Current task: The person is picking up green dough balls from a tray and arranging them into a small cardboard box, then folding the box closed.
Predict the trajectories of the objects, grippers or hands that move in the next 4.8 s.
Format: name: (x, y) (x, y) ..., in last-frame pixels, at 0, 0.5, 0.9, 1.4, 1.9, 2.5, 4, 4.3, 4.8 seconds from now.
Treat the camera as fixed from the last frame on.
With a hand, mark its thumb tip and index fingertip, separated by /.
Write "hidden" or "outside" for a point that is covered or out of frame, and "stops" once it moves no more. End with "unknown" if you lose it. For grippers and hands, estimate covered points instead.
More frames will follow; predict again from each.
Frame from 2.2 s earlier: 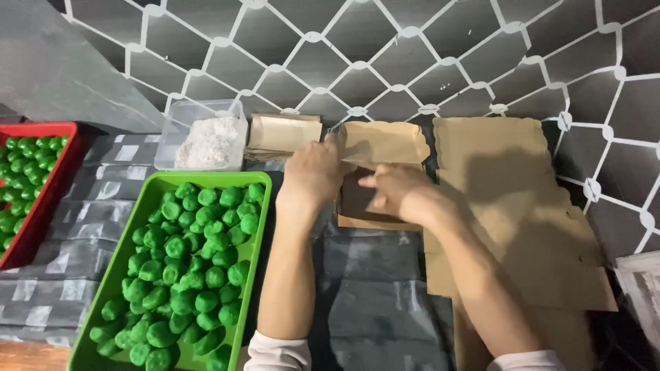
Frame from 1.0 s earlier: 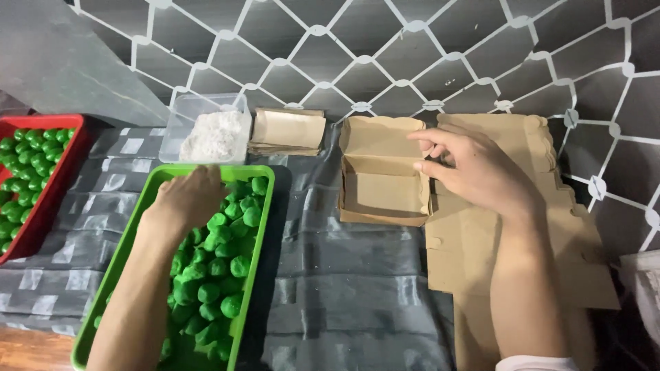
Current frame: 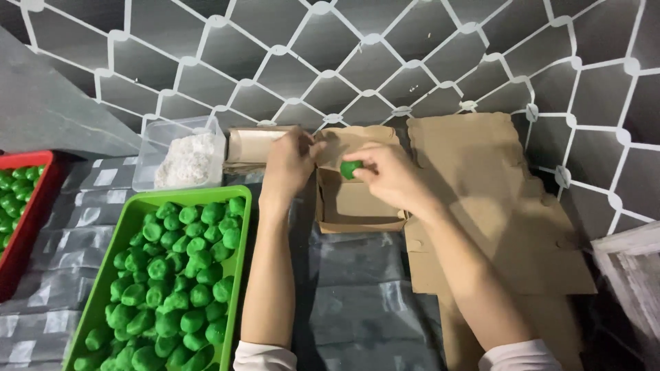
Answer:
green dough ball: (351, 169) (337, 188) stops
green dough ball: hidden hidden hidden hidden hidden hidden (340, 170) (368, 161) (356, 173)
left hand: (328, 144)/(315, 143) (324, 180)/(324, 176) (323, 180)/(323, 178) (324, 180)/(321, 178) (314, 180)/(315, 183) (311, 161)/(306, 159) (339, 199)/(339, 159) (362, 181)/(356, 157) (322, 176)/(313, 180)
right hand: (354, 173)/(342, 160) (336, 198)/(341, 193) (345, 195)/(353, 204) (369, 167)/(360, 163) (357, 183)/(350, 189) (354, 189)/(353, 190) (353, 194)/(333, 150) (371, 180)/(354, 147) (358, 184)/(350, 166)

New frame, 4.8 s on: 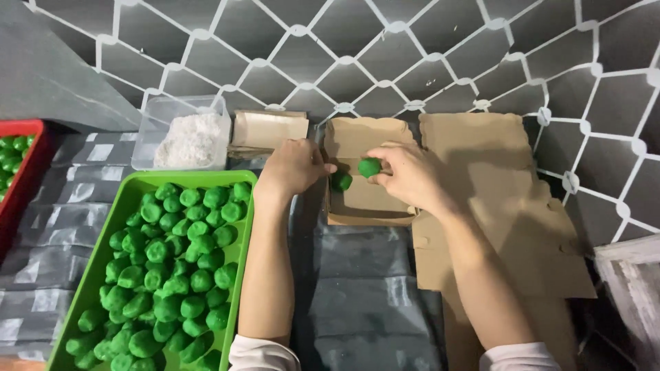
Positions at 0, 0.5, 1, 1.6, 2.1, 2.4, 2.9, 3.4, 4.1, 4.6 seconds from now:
green dough ball: (369, 167) (359, 182) stops
green dough ball: hidden hidden hidden hidden hidden hidden hidden hidden (319, 169) (405, 143)
left hand: (333, 168)/(323, 171) (333, 181)/(327, 194) (333, 183)/(327, 192) (333, 183)/(328, 193) (334, 184)/(326, 194) (325, 184)/(323, 188) (292, 162)/(289, 134) (219, 214)/(210, 202) (337, 212)/(326, 163) (390, 137)/(392, 124)
right hand: (370, 179)/(363, 160) (360, 194)/(364, 186) (363, 192)/(361, 185) (368, 194)/(364, 181) (363, 191)/(362, 176) (365, 193)/(368, 190) (382, 171)/(378, 172) (387, 173)/(377, 161) (372, 198)/(358, 151) (400, 163)/(398, 130)

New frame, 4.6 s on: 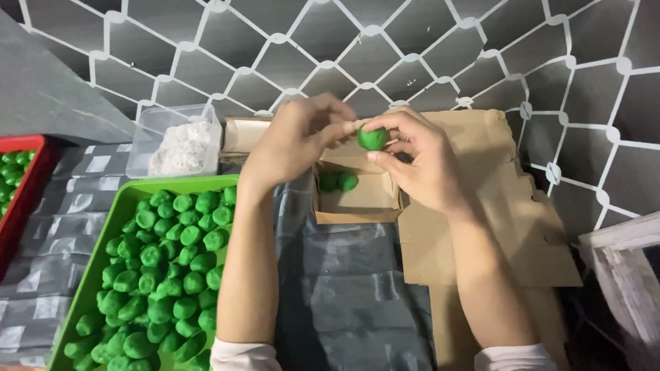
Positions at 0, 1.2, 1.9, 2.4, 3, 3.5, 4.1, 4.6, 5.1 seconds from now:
green dough ball: (372, 137) (365, 181) stops
green dough ball: hidden hidden hidden hidden (327, 156) (396, 136) (376, 177) stops
left hand: (358, 131)/(360, 119) (331, 182)/(338, 179) (210, 152)/(220, 150) (210, 250)/(212, 240) (314, 167)/(322, 136) (353, 152)/(360, 148) (346, 174)/(350, 175) (344, 177)/(349, 175) (340, 175)/(345, 173)
right hand: (369, 156)/(365, 125) (370, 182)/(375, 181) (374, 152)/(370, 147) (378, 165)/(364, 154) (365, 183)/(351, 137) (390, 148)/(380, 122) (383, 186)/(384, 177) (381, 180)/(382, 179) (390, 187)/(383, 183)

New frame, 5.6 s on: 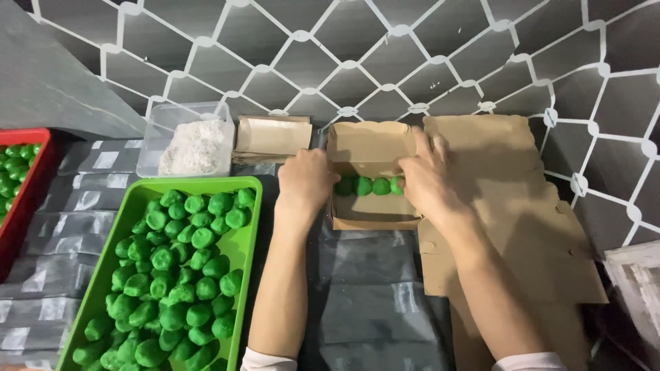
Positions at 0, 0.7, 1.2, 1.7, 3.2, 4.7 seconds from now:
left hand: (329, 173)/(321, 171) (365, 194)/(371, 193) (330, 175)/(334, 176) (353, 185)/(354, 186) (352, 198)/(355, 200) (234, 206)/(249, 195)
right hand: (403, 189)/(400, 176) (396, 191)/(400, 183) (408, 179)/(395, 172) (397, 197)/(393, 197) (394, 196)/(386, 191) (404, 182)/(390, 173)

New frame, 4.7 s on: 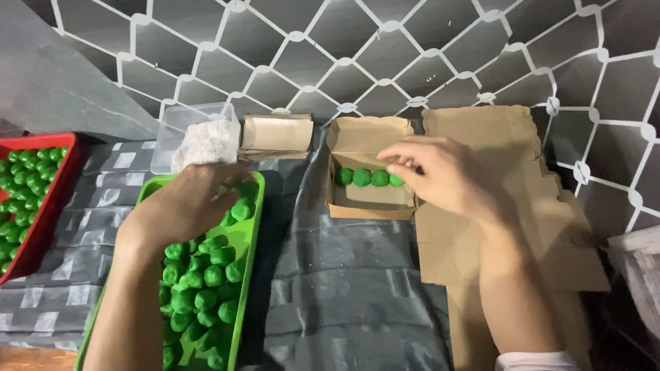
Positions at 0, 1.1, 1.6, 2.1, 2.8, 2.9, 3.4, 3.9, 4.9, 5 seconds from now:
green dough ball: hidden hidden hidden hidden (395, 210) (395, 210) (359, 207) (353, 208) (345, 202) (344, 201)
left hand: (234, 193)/(250, 184) outside unknown
right hand: (392, 168)/(380, 160) outside/(388, 354) unknown

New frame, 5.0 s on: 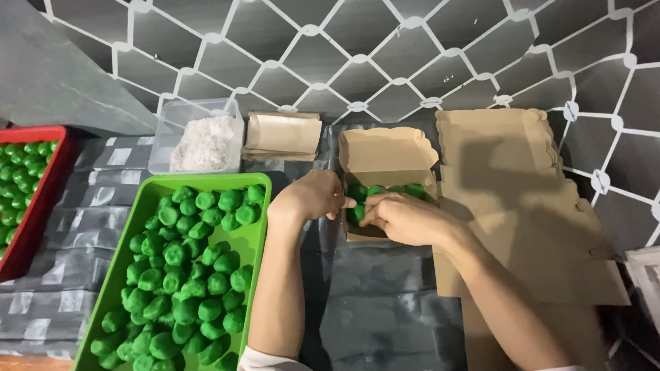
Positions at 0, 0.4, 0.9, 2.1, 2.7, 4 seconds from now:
green dough ball: (230, 222) (230, 222) (230, 222) (239, 196) (385, 200) (379, 219)
left hand: (351, 206)/(341, 206) (349, 208)/(340, 212) (333, 198)/(330, 203) (353, 199)/(340, 207) (357, 218)/(340, 199) (359, 206)/(336, 198)
right hand: (376, 220)/(366, 224) (383, 218)/(364, 225) (331, 193)/(326, 200) (241, 209)/(214, 197) (390, 210)/(379, 197) (406, 206)/(399, 209)

